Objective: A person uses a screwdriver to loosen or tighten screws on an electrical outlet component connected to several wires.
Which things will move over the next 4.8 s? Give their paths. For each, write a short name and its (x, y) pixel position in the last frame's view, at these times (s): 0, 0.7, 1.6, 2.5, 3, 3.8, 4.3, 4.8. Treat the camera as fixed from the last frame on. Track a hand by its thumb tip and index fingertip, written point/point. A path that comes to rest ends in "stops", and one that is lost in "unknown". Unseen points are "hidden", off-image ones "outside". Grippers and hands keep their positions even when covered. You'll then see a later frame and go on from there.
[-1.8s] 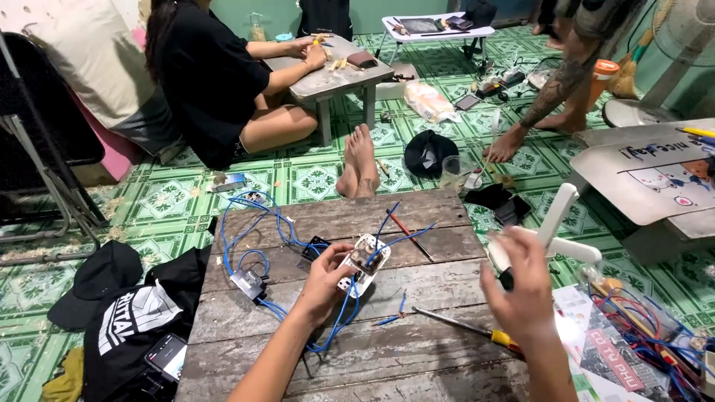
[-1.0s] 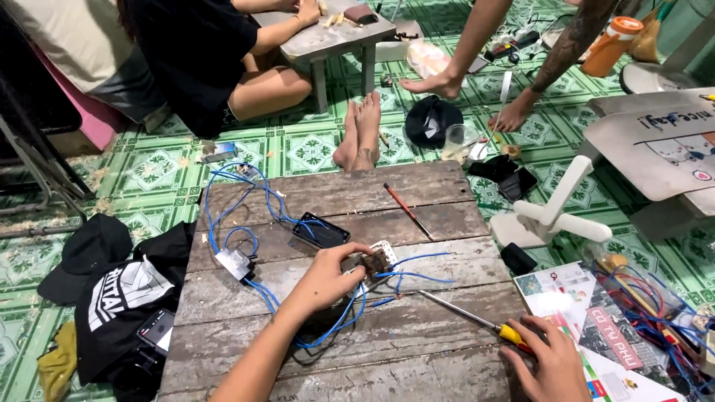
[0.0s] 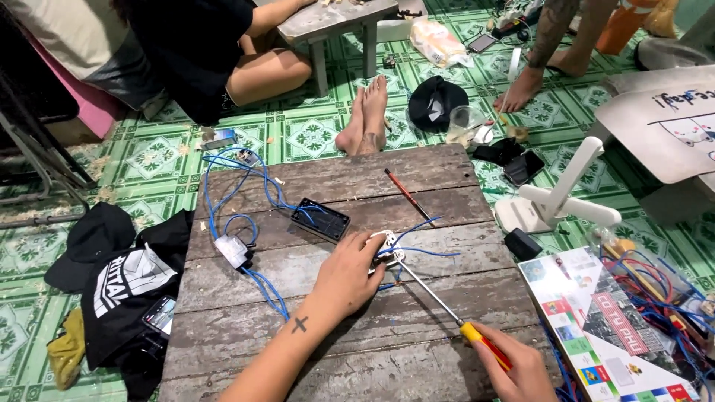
right hand: (476, 347)/(471, 324) (479, 331)/(463, 320) (486, 323)/(465, 315) (485, 321)/(464, 316) (485, 320)/(464, 314) (478, 333)/(466, 315) (461, 348)/(462, 322) (463, 359)/(458, 329)

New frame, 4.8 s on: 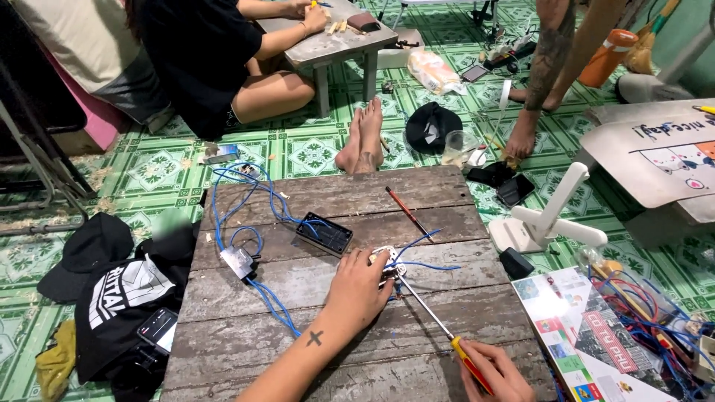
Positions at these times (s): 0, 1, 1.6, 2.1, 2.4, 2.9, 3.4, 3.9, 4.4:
yellow and red screwdriver: (447, 333) (448, 332) (447, 323) (450, 316) stops
short blue wire: (416, 241) (416, 242) (414, 238) (412, 232) (412, 233) (413, 234) (412, 230) (406, 225) (402, 220)
short blue wire: (430, 267) (429, 267) (428, 262) (427, 254) (426, 255) (426, 258) (426, 256) (426, 254) (426, 250)
left hand: (391, 280)/(386, 255) (395, 281)/(385, 260) (394, 281)/(385, 256) (393, 281)/(384, 252) (391, 282)/(384, 254) (399, 253)/(391, 267) (397, 246)/(398, 254) stops
right hand: (461, 372)/(457, 341) (457, 359)/(463, 334) (462, 352)/(460, 320) (467, 345)/(459, 314) (475, 340)/(466, 315) (475, 341)/(476, 317) (465, 346)/(471, 330) (474, 342)/(476, 324) (466, 342)/(476, 334)

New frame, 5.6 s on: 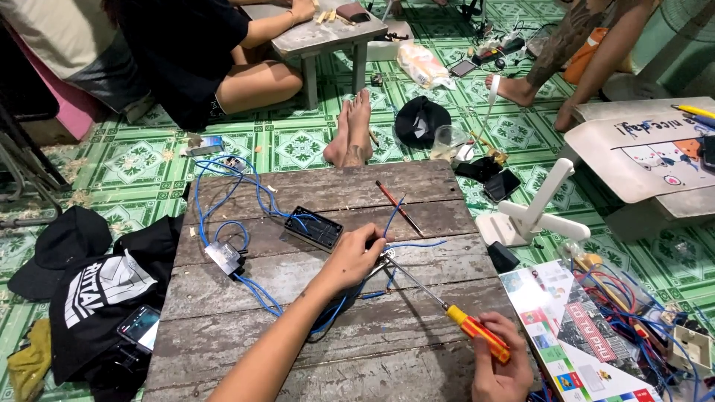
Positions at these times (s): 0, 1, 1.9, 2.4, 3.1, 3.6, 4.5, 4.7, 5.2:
white electrical outlet: (381, 259) (382, 259) (384, 257) (382, 260) (384, 256) (366, 259) (382, 250) stops
yellow and red screwdriver: (447, 308) (443, 312) (444, 309) (445, 307) (444, 299) (444, 307) (443, 313) (438, 317) (432, 316)
short blue wire: (392, 217) (394, 216) (396, 216) (397, 216) (401, 214) (397, 173) (402, 200) stops
left hand: (385, 239)/(379, 248) (385, 239)/(381, 247) (386, 240)/(382, 249) (387, 240)/(390, 248) (390, 236)/(395, 244) (385, 194)/(388, 200) (356, 253)/(381, 238) (359, 256)/(378, 249) (359, 259)/(377, 250)
right hand: (480, 333)/(485, 323) (465, 348)/(464, 316) (454, 339)/(460, 310) (453, 335)/(464, 301) (463, 322)/(465, 302) (457, 328)/(459, 308) (459, 339)/(457, 316) (451, 340)/(452, 320) (445, 338)/(447, 317)

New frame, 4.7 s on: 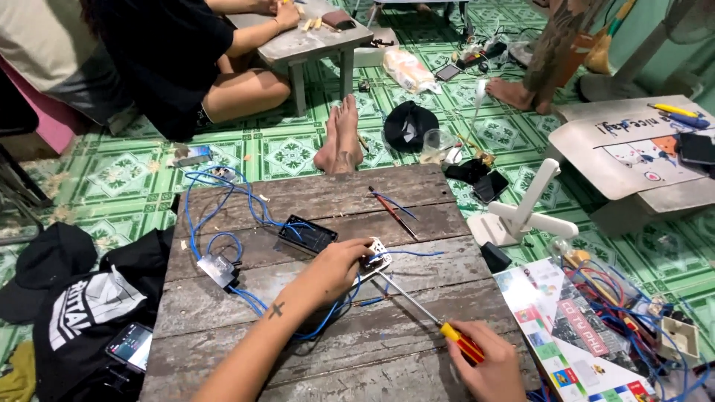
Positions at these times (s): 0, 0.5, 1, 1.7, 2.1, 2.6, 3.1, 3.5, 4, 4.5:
right hand: (450, 343)/(449, 323) (444, 341)/(444, 320) (445, 341)/(442, 321) (443, 341)/(443, 320) (442, 341)/(442, 320) (438, 347)/(437, 324) (434, 346)/(438, 321) (436, 346)/(438, 319) (441, 345)/(434, 317) (431, 353)/(432, 318)

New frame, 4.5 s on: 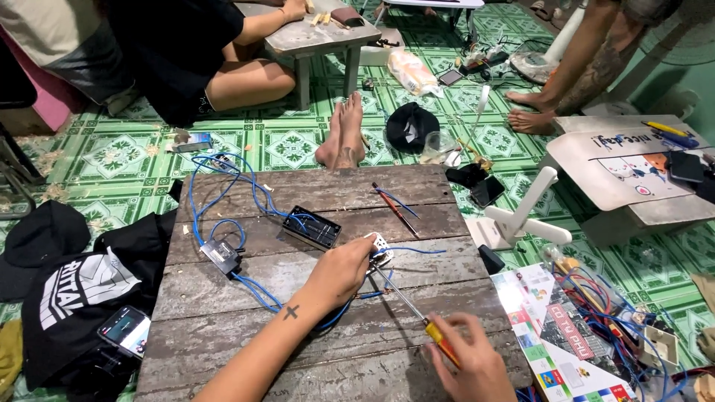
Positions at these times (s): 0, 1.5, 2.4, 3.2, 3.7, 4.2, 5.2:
yellow and red screwdriver: (423, 319) (440, 312) (435, 315) stops
short blue wire: (416, 250) (411, 231) (412, 230) (405, 225) (408, 225) (413, 240) (392, 220)
left hand: (368, 256)/(376, 240) (373, 254)/(375, 243) (373, 254)/(374, 243) (372, 252)/(374, 241) (375, 255)/(378, 242) (384, 255)/(383, 239) (380, 248)/(369, 256)
right hand: (429, 348)/(432, 314) (465, 337)/(498, 317) (459, 354)/(470, 318) (456, 348)/(459, 318) (447, 347)/(451, 318) (448, 341)/(438, 318) (448, 341)/(458, 321)

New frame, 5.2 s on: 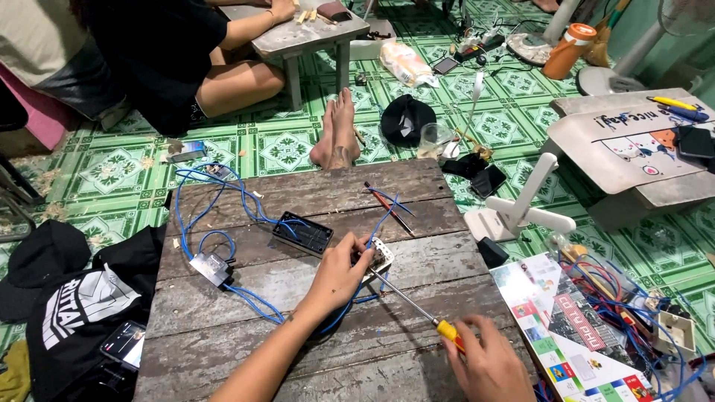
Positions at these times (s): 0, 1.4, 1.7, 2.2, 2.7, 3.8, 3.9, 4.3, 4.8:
short blue wire: (382, 221) (381, 218) (381, 214) (384, 217) (392, 219) (387, 216) (387, 216) (390, 215) (424, 214)
left hand: (372, 251)/(361, 260) (373, 252)/(361, 262) (373, 249)/(362, 259) (376, 251)/(366, 262) (378, 254)/(370, 262) (375, 247)/(370, 255) (375, 247)/(369, 254) (374, 245)/(367, 253) (401, 201)/(395, 199)
right hand: (447, 343)/(457, 322) (440, 343)/(445, 322) (442, 341)/(445, 321) (429, 340)/(441, 312) (428, 335)/(447, 316) (437, 332)/(444, 318) (436, 333)/(444, 320) (437, 336)/(450, 328) (441, 331)/(446, 317)

